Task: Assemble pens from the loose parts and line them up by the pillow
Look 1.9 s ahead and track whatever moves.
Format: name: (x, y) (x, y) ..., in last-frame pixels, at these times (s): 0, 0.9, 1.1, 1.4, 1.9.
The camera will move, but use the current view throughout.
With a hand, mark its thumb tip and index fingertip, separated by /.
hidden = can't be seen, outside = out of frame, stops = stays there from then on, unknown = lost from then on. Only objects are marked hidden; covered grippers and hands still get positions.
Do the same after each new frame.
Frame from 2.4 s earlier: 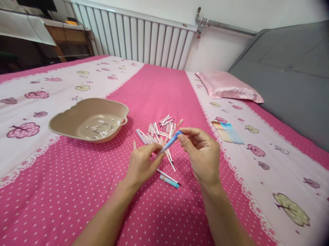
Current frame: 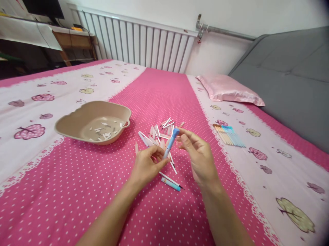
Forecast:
periwinkle blue pen: (170, 144) (167, 142) (157, 136) (151, 134) (151, 134)
left hand: (169, 159)/(165, 157) (170, 158)/(163, 156) (166, 152)/(157, 151) (162, 150)/(153, 149) (161, 149)/(152, 147)
right hand: (181, 135)/(177, 130) (176, 137)/(175, 134) (160, 158)/(163, 148) (156, 159)/(159, 153) (154, 155)/(155, 152)

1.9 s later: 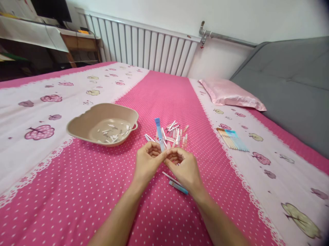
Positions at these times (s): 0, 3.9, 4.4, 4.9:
periwinkle blue pen: (160, 137) (243, 137) (245, 137) (245, 141)
right hand: (163, 157)/(163, 154) (246, 141)/(250, 142) (248, 141)/(251, 142) (254, 139)/(256, 140)

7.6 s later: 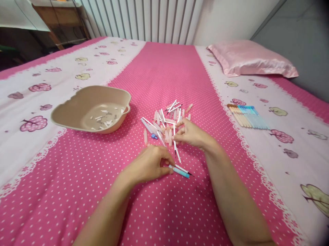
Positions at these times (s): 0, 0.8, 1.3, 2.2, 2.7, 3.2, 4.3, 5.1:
turquoise pen barrel: (179, 172) (167, 146) (145, 127) (175, 174) stops
translucent pale blue pen front section: (148, 126) (148, 126) (146, 126) (142, 125) (145, 125) (144, 118) (166, 134) (157, 127)
white ink refill: (174, 135) (188, 114) (187, 114) (183, 117) (186, 115) (185, 113) (193, 102) (158, 122)
left hand: (170, 168)/(175, 169) (165, 148)/(164, 150) (146, 128)/(144, 125) (147, 127)/(146, 125) (149, 127)/(148, 124) (150, 124)/(148, 117) (168, 138)/(166, 134) (162, 133)/(155, 128)
right hand: (173, 138)/(174, 129) (184, 113)/(189, 107) (184, 111)/(185, 108) (179, 113)/(180, 110) (183, 112)/(186, 105) (184, 110)/(191, 96) (194, 102)/(214, 71) (166, 121)/(156, 108)

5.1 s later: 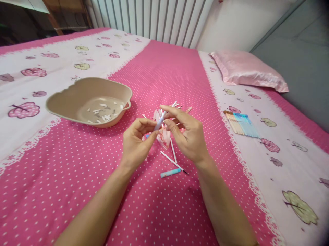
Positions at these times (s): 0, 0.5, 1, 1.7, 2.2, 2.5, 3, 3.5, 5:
turquoise pen barrel: (171, 172) (171, 172) (167, 174) (170, 131) (194, 103) (190, 105) (181, 110) (178, 111) (172, 114)
translucent pale blue pen front section: (158, 125) (138, 118) (139, 121) (145, 124) (155, 131) (157, 134) stops
white ink refill: (161, 120) (137, 110) (139, 114) (146, 119) (158, 127) (161, 129) (162, 129) (162, 128) hidden
left hand: (162, 132)/(155, 126) (143, 122)/(139, 109) (142, 127)/(141, 115) (148, 130)/(148, 121) (155, 138)/(160, 128) (155, 139)/(163, 129) stops
right hand: (168, 121)/(160, 107) (166, 131)/(159, 125) (174, 176)/(169, 169) (172, 125)/(166, 123) (187, 108)/(181, 102) (183, 110)/(179, 104) (175, 115)/(172, 109) (172, 117)/(170, 109) (168, 120)/(164, 111)

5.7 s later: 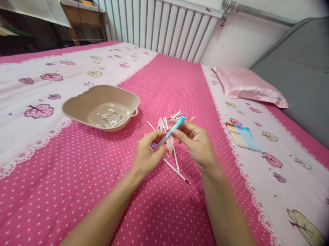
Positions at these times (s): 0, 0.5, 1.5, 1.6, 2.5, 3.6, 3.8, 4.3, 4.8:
translucent pale blue pen front section: (163, 140) (163, 141) (164, 141) (165, 141) (169, 141) (169, 148) stops
left hand: (162, 146)/(169, 137) (162, 146)/(170, 136) (165, 145)/(172, 134) (165, 145)/(172, 134) (173, 143)/(174, 140) (173, 143)/(178, 143) (174, 143)/(179, 143) (177, 147)/(177, 143) (176, 145)/(178, 144)
right hand: (173, 130)/(169, 120) (170, 132)/(169, 121) (172, 133)/(170, 126) (171, 133)/(170, 125) (172, 132)/(170, 123) (174, 134)/(170, 122) (173, 134)/(171, 122) (170, 138)/(171, 125) (170, 142)/(169, 120)

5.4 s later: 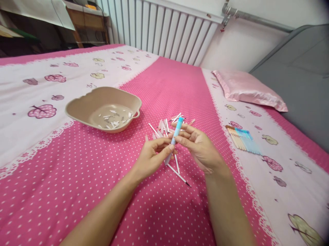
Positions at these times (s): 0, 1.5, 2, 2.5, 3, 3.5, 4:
turquoise pen barrel: (178, 128) (174, 130) (174, 130) (174, 130) (143, 114) (141, 114) (146, 115)
translucent pale blue pen front section: (170, 151) (169, 152) (169, 152) (168, 153) (146, 139) (145, 139) (148, 139)
small blue pen cap: hidden hidden hidden hidden (153, 146) (152, 146) (158, 140)
left hand: (177, 147)/(179, 149) (177, 149)/(171, 150) (177, 147)/(183, 151) (177, 148)/(176, 156) (151, 127)/(152, 132) (150, 127)/(150, 133) (154, 129)/(154, 134)
right hand: (175, 138)/(172, 124) (172, 142)/(172, 127) (172, 141)/(172, 128) (171, 142)/(172, 130) (170, 135)/(170, 128) (152, 149)/(151, 145) (159, 143)/(155, 139)

